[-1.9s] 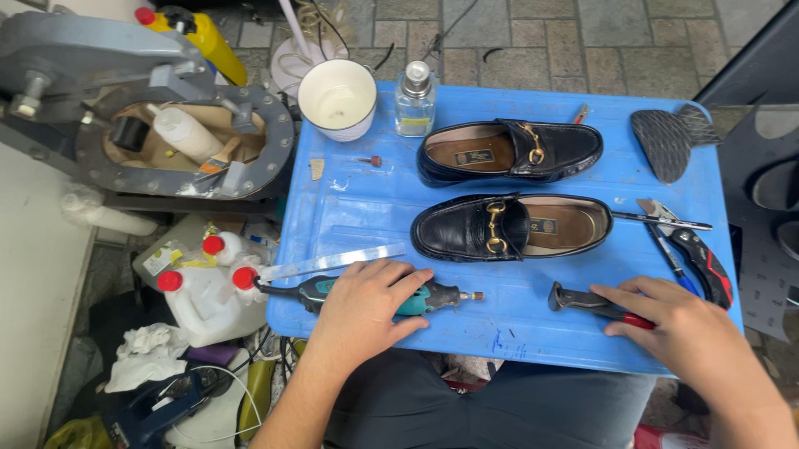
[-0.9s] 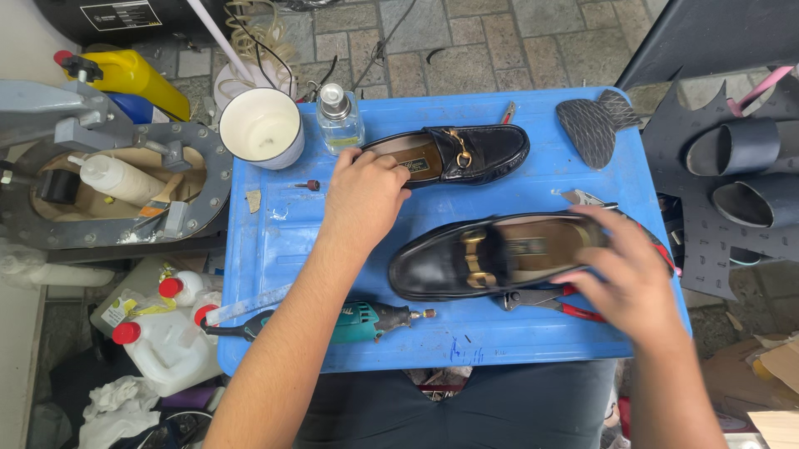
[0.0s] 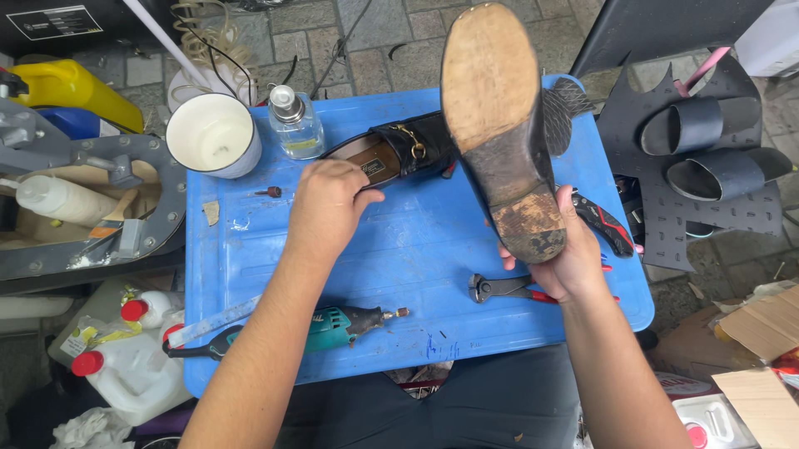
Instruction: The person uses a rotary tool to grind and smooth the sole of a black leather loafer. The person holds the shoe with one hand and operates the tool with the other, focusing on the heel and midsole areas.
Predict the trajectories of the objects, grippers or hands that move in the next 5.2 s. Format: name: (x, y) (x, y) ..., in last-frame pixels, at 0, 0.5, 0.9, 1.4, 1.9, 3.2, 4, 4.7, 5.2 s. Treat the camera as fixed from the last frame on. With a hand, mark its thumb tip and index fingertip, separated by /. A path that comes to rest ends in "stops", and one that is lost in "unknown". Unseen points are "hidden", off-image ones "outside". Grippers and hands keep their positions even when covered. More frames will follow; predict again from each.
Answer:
black leather loafer with gold buckle: (502, 135) (446, 156) (321, 255) (314, 255) (314, 255) (262, 243) (302, 261) stops
black leather loafer with gold buckle: (393, 151) (382, 165) (382, 165) (392, 158) (456, 154) stops
teal rotary tool: (312, 331) (312, 331) (312, 331) (312, 331) (312, 331) (324, 328) (381, 312) (424, 270) (427, 262)
left hand: (384, 198)/(363, 189) (334, 310)/(314, 278) (311, 365)/(293, 311) (338, 361)/(318, 299) (320, 350)/(297, 307) (262, 248)/(235, 191) (356, 330)/(321, 294) (421, 350)/(391, 283) (435, 350)/(394, 281)
right hand: (572, 184)/(508, 198) (490, 239)/(501, 216) (380, 284)/(399, 265) (412, 217)/(402, 193) (413, 250)/(417, 230) (359, 349)/(314, 295) (363, 323)/(362, 292) (434, 242)/(410, 223) (438, 238)/(407, 212)

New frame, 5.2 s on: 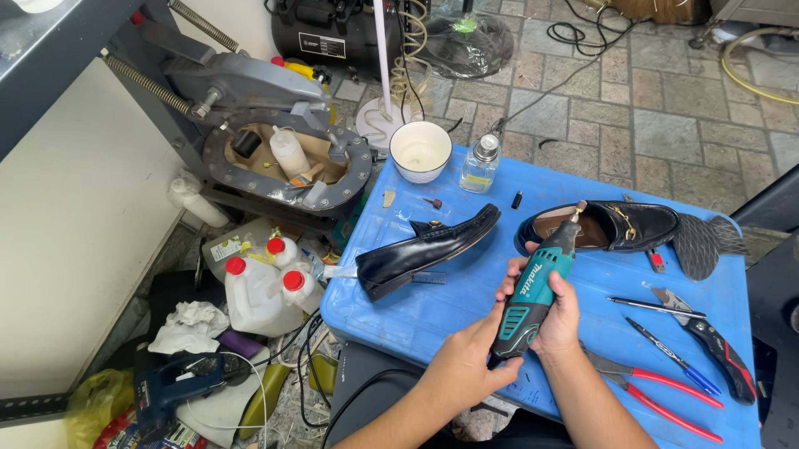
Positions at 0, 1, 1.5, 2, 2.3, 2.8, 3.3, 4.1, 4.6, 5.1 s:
black leather loafer with gold buckle: (427, 251) (460, 250) (458, 230) stops
teal rotary tool: (533, 292) (551, 317) (528, 321) (508, 319) (507, 321) (504, 315) (509, 314) (502, 325) (496, 329) (496, 327)
left hand: (518, 366)/(501, 293) (435, 260)/(433, 235) (440, 302)/(420, 229) (443, 303)/(417, 231) (442, 303)/(416, 231) (443, 302)/(415, 230) (443, 299)/(415, 232) (440, 299)/(415, 236) (441, 300)/(415, 235) (440, 298)/(409, 231)
right hand: (556, 273)/(528, 246) (538, 317)/(526, 267) (500, 335)/(498, 273) (481, 331)/(478, 270) (480, 334)/(476, 273) (476, 329)/(472, 270) (482, 328)/(476, 268) (473, 340)/(467, 281) stops

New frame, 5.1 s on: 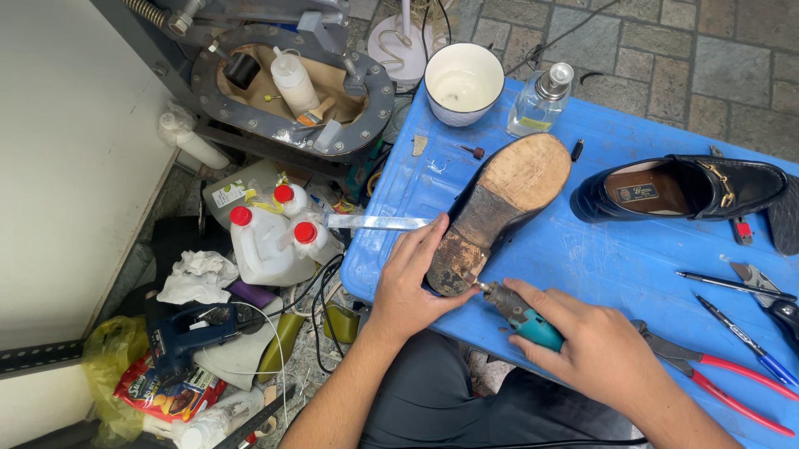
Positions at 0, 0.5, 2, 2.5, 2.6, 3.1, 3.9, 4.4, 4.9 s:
teal rotary tool: (543, 331) (562, 306) (557, 310) (559, 309) (556, 316) (554, 318) (561, 310) (546, 328) (538, 334)
right hand: (508, 341)/(503, 272) (532, 319)/(530, 252) (525, 324)/(524, 256) (527, 322)/(528, 255) (530, 328)/(523, 260) (524, 332)/(522, 263) (529, 323)/(529, 257) (515, 340)/(510, 274) (514, 345)/(501, 278)

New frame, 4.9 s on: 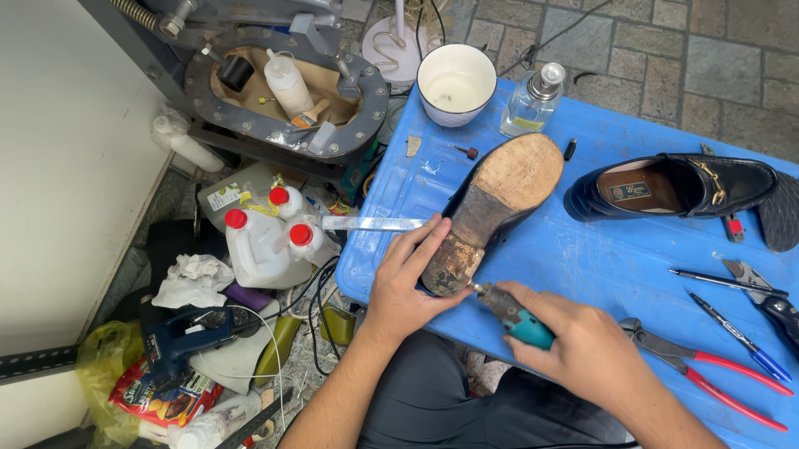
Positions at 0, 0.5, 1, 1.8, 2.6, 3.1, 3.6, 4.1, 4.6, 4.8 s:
teal rotary tool: (534, 332) (538, 326) (546, 315) (542, 322) (538, 325) (534, 329) (529, 329) stops
right hand: (511, 344)/(498, 276) (508, 339)/(504, 270) (518, 331)/(514, 263) (513, 337)/(509, 268) (511, 339)/(503, 272) (507, 341)/(501, 274) (499, 342)/(496, 275) stops

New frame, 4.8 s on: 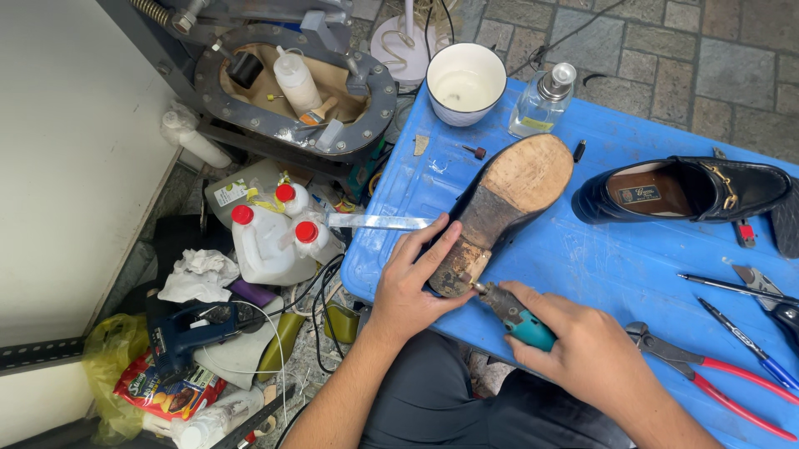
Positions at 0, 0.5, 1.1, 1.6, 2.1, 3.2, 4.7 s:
teal rotary tool: (533, 332) (529, 328) (533, 320) (534, 321) (545, 308) (536, 315) (533, 314)
left hand: (474, 290)/(459, 222) (473, 291)/(457, 221) (475, 291)/(457, 220) (476, 291)/(460, 221) (478, 292)/(456, 218) (478, 292)/(433, 206) (476, 293)/(447, 214)
right hand: (506, 341)/(501, 277) (501, 337)/(499, 272) (509, 333)/(500, 268) (506, 333)/(503, 268) (519, 323)/(515, 256) (507, 327)/(508, 261) (510, 327)/(503, 261)

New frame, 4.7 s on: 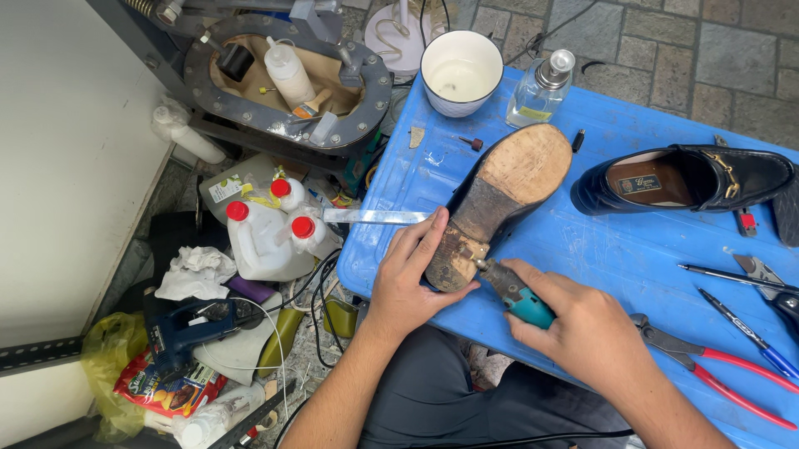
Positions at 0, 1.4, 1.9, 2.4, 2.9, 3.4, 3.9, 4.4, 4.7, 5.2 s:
teal rotary tool: (533, 311) (531, 331) (529, 338) (526, 343) (520, 345) (520, 343) (524, 341) (519, 341) (569, 334) (603, 328)
left hand: (475, 289)/(445, 209) (470, 289)/(449, 211) (471, 290)/(448, 212) (470, 288)/(444, 209) (476, 288)/(445, 210) (475, 291)/(446, 211) (471, 292)/(446, 212) (476, 288)/(450, 213) (492, 281)/(457, 211) (501, 307)/(490, 234)
right hand: (510, 323)/(502, 256) (501, 343)/(499, 275) (502, 349)/(498, 282) (501, 352)/(498, 287) (495, 355)/(494, 289) (494, 355)/(491, 287) (497, 352)/(496, 285) (497, 358)/(494, 289) (538, 352)/(543, 289) (564, 342)/(568, 278)

